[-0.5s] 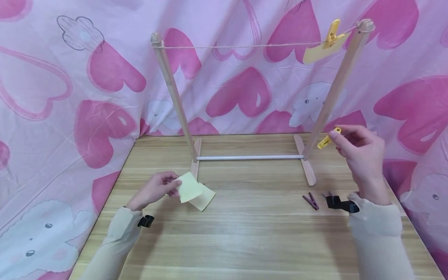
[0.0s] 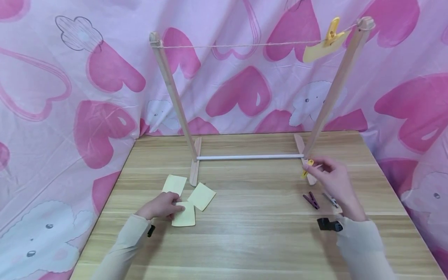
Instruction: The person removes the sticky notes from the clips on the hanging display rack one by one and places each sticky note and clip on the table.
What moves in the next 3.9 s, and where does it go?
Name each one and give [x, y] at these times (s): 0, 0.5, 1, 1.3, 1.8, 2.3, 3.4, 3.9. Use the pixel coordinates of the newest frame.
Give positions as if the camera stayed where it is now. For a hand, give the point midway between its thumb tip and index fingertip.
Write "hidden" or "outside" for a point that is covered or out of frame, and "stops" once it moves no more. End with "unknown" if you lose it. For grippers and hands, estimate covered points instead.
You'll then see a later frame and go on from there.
yellow clothespin: [307, 169] [297, 198] [306, 215] [305, 213] [303, 212] [306, 220] stops
left hand: [181, 211] [177, 210] [179, 215] [179, 213] [179, 213] [184, 205] [203, 123] [230, 95]
right hand: [309, 165] [295, 194] [299, 213] [299, 216] [300, 216] [301, 204] [355, 85] [348, 31]

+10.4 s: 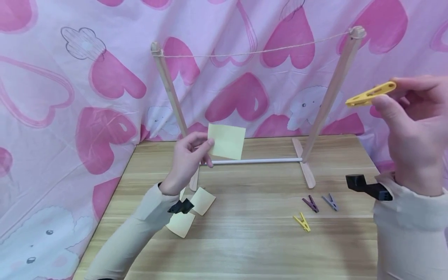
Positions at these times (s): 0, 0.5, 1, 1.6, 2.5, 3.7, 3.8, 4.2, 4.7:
yellow sticky note: [226, 142] [204, 153] [197, 161] [201, 169] [210, 200] [210, 233] [210, 233] [212, 232] [213, 232]
yellow clothespin: [371, 94] [361, 118] [353, 137] [338, 149] [335, 181] [326, 225] stops
left hand: [213, 140] [193, 154] [186, 161] [190, 171] [200, 194] [210, 225] [211, 225] [213, 223] [215, 222]

